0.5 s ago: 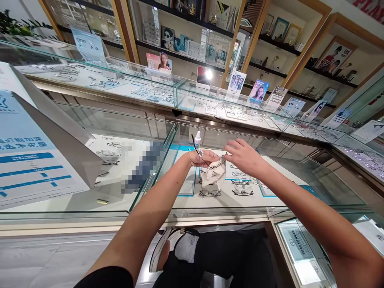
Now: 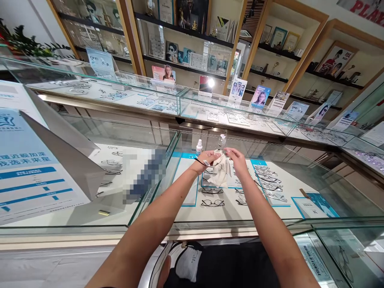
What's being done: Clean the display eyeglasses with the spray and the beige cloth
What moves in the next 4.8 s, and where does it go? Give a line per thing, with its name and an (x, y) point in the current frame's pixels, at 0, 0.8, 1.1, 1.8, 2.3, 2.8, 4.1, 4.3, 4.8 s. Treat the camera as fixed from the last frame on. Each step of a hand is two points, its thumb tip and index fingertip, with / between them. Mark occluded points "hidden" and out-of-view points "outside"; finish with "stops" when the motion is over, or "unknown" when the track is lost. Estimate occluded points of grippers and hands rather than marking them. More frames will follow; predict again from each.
thin metal eyeglasses with black temples and tag: (218, 152) (223, 155) (222, 155) (222, 156) (226, 155) (220, 158) (218, 160) stops
right hand: (227, 150)/(223, 150) (224, 155)/(222, 157) (224, 154)/(223, 156) (223, 154)/(222, 156) (228, 153)/(226, 155) (224, 159)/(223, 161) (221, 164)/(220, 167) stops

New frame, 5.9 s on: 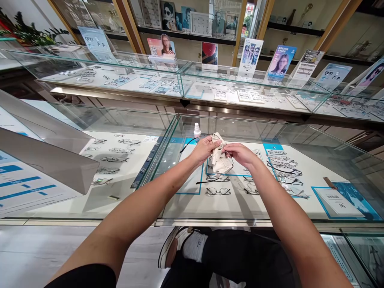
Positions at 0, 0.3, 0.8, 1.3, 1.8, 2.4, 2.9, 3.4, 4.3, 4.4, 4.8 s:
beige cleaning cloth: (220, 154) (221, 153) (220, 154) (220, 153) (219, 155) (220, 153) (216, 153) (209, 163) (219, 153) stops
thin metal eyeglasses with black temples and tag: (220, 149) (221, 149) (219, 149) (221, 149) (219, 149) (224, 146) (236, 135) (217, 154) (226, 136) (228, 136) (228, 139)
left hand: (222, 142)/(221, 142) (218, 137)/(220, 142) (223, 146)/(220, 144) (219, 138)/(220, 144) (223, 147)/(219, 145) (217, 137)/(222, 142) (213, 135)/(213, 137) (213, 146)/(212, 150) (225, 140)/(225, 145) (226, 143)/(224, 149) (228, 146)/(226, 151)
right hand: (224, 149)/(222, 152) (225, 147)/(224, 150) (223, 150)/(223, 153) (225, 149)/(224, 152) (222, 151)/(221, 154) (228, 144)/(227, 146) (245, 131)/(239, 131) (229, 144)/(220, 145) (232, 134)/(228, 136) (230, 136)/(227, 138) (230, 140)/(226, 140)

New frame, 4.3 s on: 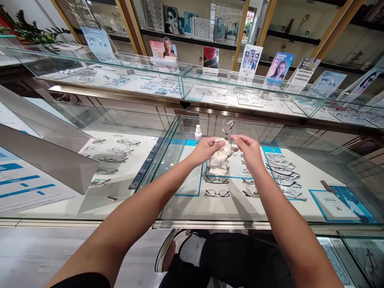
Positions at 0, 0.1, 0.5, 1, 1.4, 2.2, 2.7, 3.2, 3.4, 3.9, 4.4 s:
thin metal eyeglasses with black temples and tag: (227, 138) (229, 139) (229, 141) (229, 140) (228, 141) (230, 140) (227, 142) (227, 140) (228, 140) (247, 129) (249, 128)
left hand: (226, 142)/(226, 147) (228, 145)/(225, 151) (230, 148)/(227, 153) (228, 145)/(231, 148) (230, 149)/(231, 142) (230, 147)/(230, 150) (227, 144)/(226, 151) (231, 151)/(226, 151) (229, 145)/(227, 152) (217, 141)/(211, 134) (224, 151)/(226, 136)
right hand: (233, 137)/(230, 138) (231, 138)/(229, 141) (231, 142)/(227, 142) (228, 143)/(224, 144) (229, 141)/(224, 141) (231, 140)/(230, 141) (228, 142)/(227, 145) (227, 143)/(226, 145) (228, 142)/(227, 144) (249, 130)/(247, 130) (252, 129)/(248, 127)

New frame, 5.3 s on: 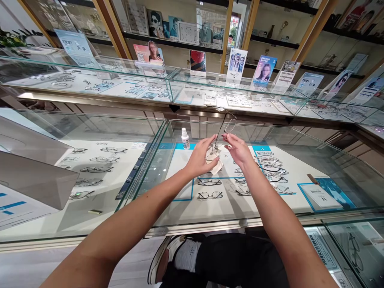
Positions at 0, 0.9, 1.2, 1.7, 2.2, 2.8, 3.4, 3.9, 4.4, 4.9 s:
thin metal eyeglasses with black temples and tag: (223, 134) (212, 130) (215, 135) hidden hidden hidden hidden (206, 78) (223, 63) (220, 73)
left hand: (218, 159)/(218, 136) (199, 143)/(201, 132) (197, 138)/(211, 120) unknown
right hand: (227, 136)/(225, 135) (224, 140)/(222, 143) (230, 148)/(226, 151) unknown

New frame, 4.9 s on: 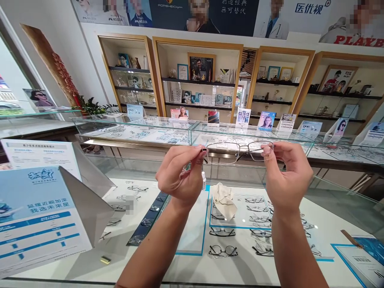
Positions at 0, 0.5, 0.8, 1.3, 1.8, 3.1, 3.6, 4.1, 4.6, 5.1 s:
thin metal eyeglasses with black temples and tag: (239, 152) (236, 146) (233, 144) (232, 144) (233, 147) (233, 148) (239, 171) (240, 158) (236, 154) (246, 165)
left hand: (204, 150)/(203, 150) (203, 143)/(203, 141) (206, 142)/(204, 139) (205, 144)/(204, 142) (214, 144)/(208, 144) (216, 143)/(209, 142) (228, 158)/(222, 158) (223, 148)/(219, 154) (237, 157)/(232, 162) (240, 165)/(238, 168)
right hand: (267, 149)/(270, 147) (268, 150)/(268, 149) (264, 147)/(264, 144) (264, 143)/(258, 138) (259, 142)/(253, 140) (260, 145)/(251, 146) (239, 168)/(238, 174) (240, 155)/(242, 161) (239, 152)/(238, 159) (230, 173)/(231, 186)

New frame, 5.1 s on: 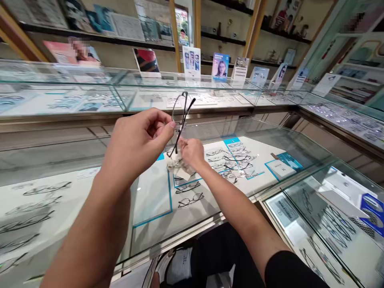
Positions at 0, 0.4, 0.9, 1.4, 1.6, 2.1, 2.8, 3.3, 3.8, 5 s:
beige cleaning cloth: (181, 166) (178, 158) (175, 151) (175, 150) (175, 150) (175, 149) (173, 150) (172, 150) hidden (179, 170)
thin metal eyeglasses with black temples and tag: (181, 124) (238, 158) (254, 176) (243, 168) stops
thin light-rimmed eyeglasses: hidden hidden (243, 151) (243, 151) (243, 151) (238, 144) (238, 147) (239, 145) (181, 134) (165, 153)
left hand: (174, 125)/(172, 130) (239, 157)/(236, 162) (250, 177)/(249, 181) (242, 161)/(241, 165) (241, 157)/(239, 160) (240, 157)/(238, 160) (235, 155)/(233, 156) (240, 154)/(240, 156) (178, 138)/(178, 141) (163, 152)/(164, 155)

